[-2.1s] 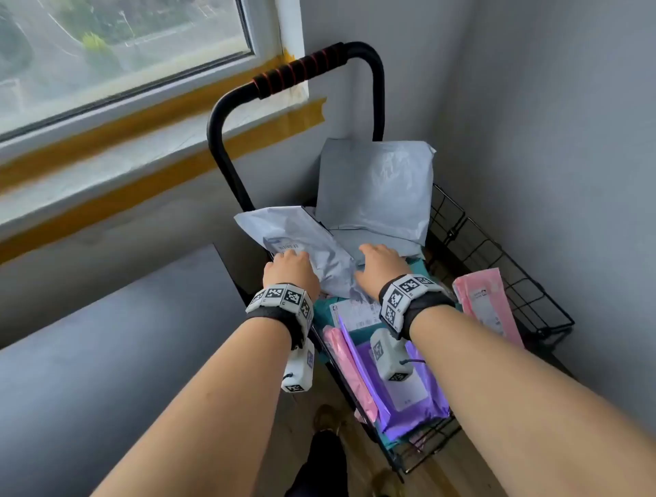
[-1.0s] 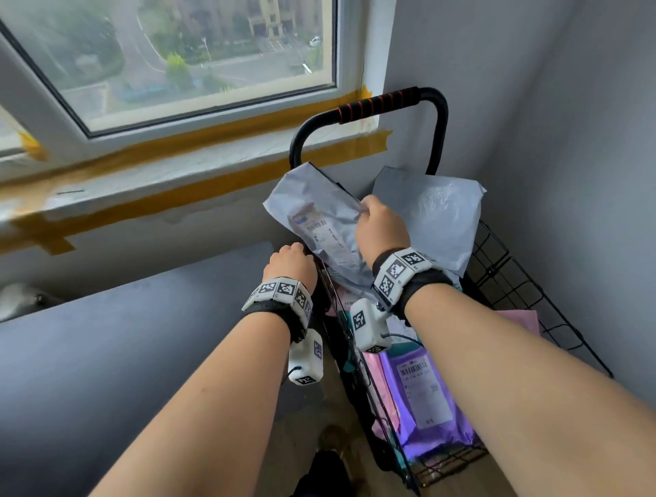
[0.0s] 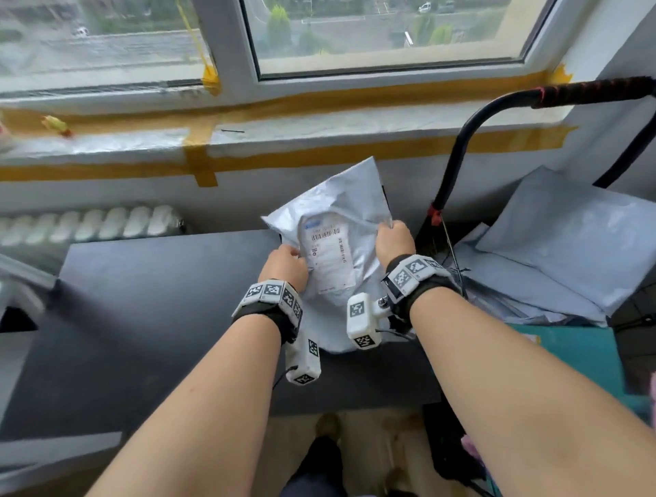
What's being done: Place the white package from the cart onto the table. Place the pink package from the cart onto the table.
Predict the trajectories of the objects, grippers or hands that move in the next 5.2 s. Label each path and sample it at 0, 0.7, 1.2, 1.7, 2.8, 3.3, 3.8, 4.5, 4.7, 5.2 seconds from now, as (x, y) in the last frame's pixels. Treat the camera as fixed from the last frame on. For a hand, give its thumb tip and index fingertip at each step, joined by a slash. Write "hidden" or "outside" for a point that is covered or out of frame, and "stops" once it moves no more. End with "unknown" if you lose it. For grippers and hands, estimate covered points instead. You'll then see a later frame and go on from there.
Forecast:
white poly mailer package: (330, 251) (334, 291) (346, 280) stops
flat pink package: outside outside outside outside outside outside outside (589, 341) (471, 334) (188, 382)
left hand: (298, 260)/(297, 254) (315, 291)/(321, 257) (333, 289)/(336, 249) (434, 294)/(447, 262) outside/(651, 387) outside/(636, 384) outside (529, 328)/(529, 323) (421, 341)/(422, 336) (142, 414)/(154, 403)
right hand: (384, 229)/(383, 229) (351, 311)/(357, 263) (373, 292)/(381, 268) (511, 324)/(507, 311) outside outside outside (638, 339)/outside (514, 347)/(514, 358) (253, 412)/(253, 416)

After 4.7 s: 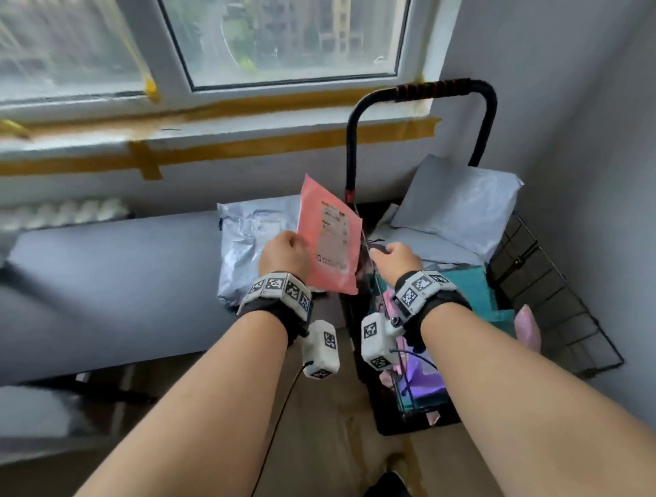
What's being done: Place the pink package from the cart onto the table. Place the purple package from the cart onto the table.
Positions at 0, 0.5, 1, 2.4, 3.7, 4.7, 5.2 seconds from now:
flat pink package: (330, 236) (139, 275) (68, 270) (33, 254) stops
purple package: hidden hidden hidden hidden (404, 335) (417, 256) (354, 257)
left hand: (293, 241)/(299, 244) (73, 310)/(85, 306) outside (44, 255)/(63, 242) (385, 302)/(400, 297) (405, 274)/(396, 288) (345, 294)/(340, 305)
right hand: (370, 251)/(375, 263) (169, 312)/(168, 313) (94, 274)/(94, 275) (117, 256)/(136, 247) (420, 339)/(427, 337) (471, 267)/(463, 276) (411, 262)/(405, 263)

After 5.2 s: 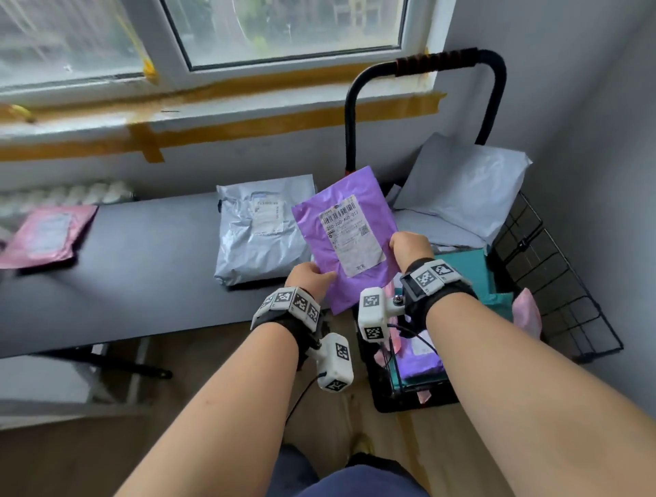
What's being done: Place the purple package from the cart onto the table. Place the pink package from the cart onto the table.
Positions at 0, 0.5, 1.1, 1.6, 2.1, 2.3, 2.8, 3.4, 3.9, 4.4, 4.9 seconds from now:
purple package: (348, 238) (207, 250) (88, 284) (91, 238) (85, 245) (75, 240) (60, 236) stops
purple package: (420, 354) (420, 354) (420, 354) (420, 354) (420, 354) (420, 354) (420, 354) (420, 354) (420, 354) (420, 324) (428, 306)
left hand: (333, 274)/(327, 285) (136, 295)/(145, 290) outside outside outside outside (50, 283)/(64, 264) (253, 290)/(265, 272) (382, 306)/(390, 291) (388, 301)/(392, 298) (382, 301)/(390, 292)
right hand: (399, 242)/(395, 244) (214, 263)/(208, 267) (52, 296)/(52, 295) (64, 237)/(62, 238) (60, 239)/(72, 232) (69, 240)/(83, 227) (125, 272)/(140, 255) (317, 302)/(325, 294) (448, 328)/(453, 323) (436, 338)/(440, 337) (447, 312)/(449, 317)

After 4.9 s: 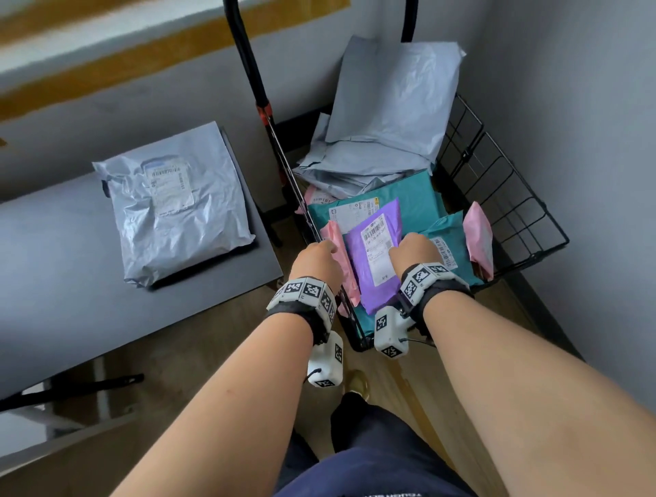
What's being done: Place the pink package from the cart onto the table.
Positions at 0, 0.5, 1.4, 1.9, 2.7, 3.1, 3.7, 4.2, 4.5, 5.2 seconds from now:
purple package: (376, 253) (278, 191) outside outside outside outside stops
pink package: (341, 258) (341, 258) (341, 258) (341, 258) (341, 258) (341, 258) (341, 258) (341, 258) (341, 258) (339, 229)
left hand: (325, 260)/(334, 246) (251, 239)/(251, 252) outside outside outside outside (162, 217)/(179, 209) (292, 224)/(299, 222) (309, 211)/(316, 209) (303, 201)/(311, 197)
right hand: (398, 252)/(401, 257) (314, 202)/(307, 211) outside outside outside outside (241, 231)/(243, 228) (337, 237)/(353, 248) (345, 242)/(353, 249) (360, 224)/(358, 232)

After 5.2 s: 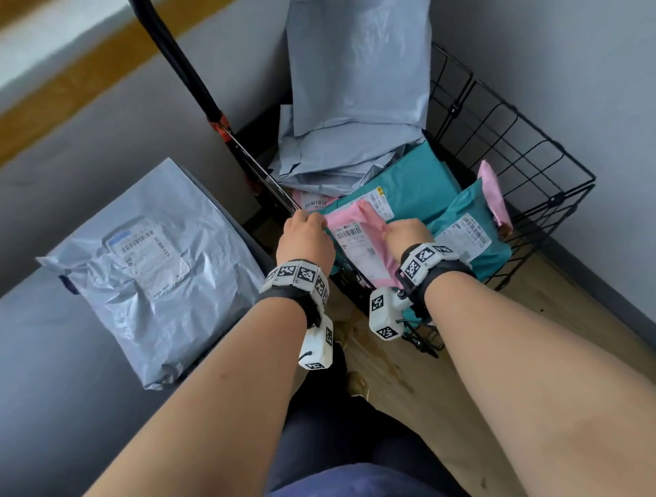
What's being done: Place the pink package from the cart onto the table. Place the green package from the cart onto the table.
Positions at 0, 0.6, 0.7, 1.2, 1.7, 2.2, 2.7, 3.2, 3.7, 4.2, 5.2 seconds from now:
pink package: (363, 242) (332, 226) (295, 250) (41, 423) outside outside outside outside outside stops
left hand: (318, 227)/(322, 217) (308, 282)/(280, 269) (293, 314)/(260, 305) outside outside outside outside outside outside (279, 356)/(278, 321) (449, 183)/(452, 170)
right hand: (385, 229)/(382, 237) (396, 206)/(381, 207) (352, 230)/(339, 237) (57, 446)/(63, 422) outside outside outside outside (59, 441)/(77, 426) (360, 319)/(361, 337) (520, 208)/(520, 213)

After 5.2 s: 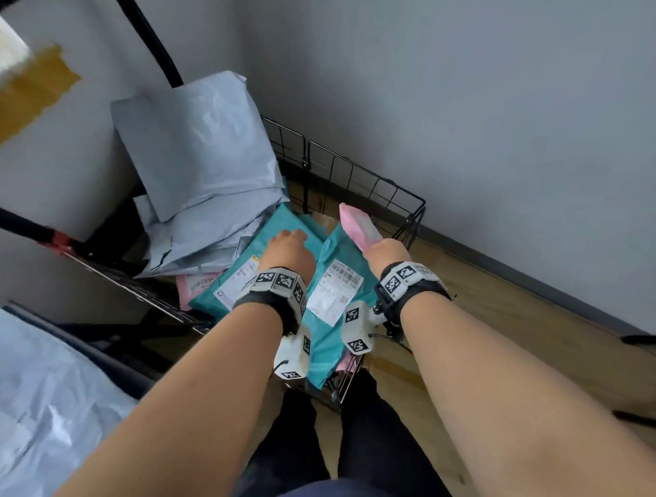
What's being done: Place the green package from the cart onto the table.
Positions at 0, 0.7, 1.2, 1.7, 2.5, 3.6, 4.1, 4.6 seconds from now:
pink package: (360, 227) (362, 219) (363, 213) (357, 200) outside hidden hidden hidden
left hand: (299, 248)/(302, 232) (318, 235)/(316, 223) (318, 232)/(314, 220) (286, 233)/(281, 215) outside outside unknown
right hand: (368, 249)/(374, 250) (361, 249)/(374, 249) (363, 245)/(367, 243) (356, 196)/(362, 196) (129, 490)/outside outside outside outside

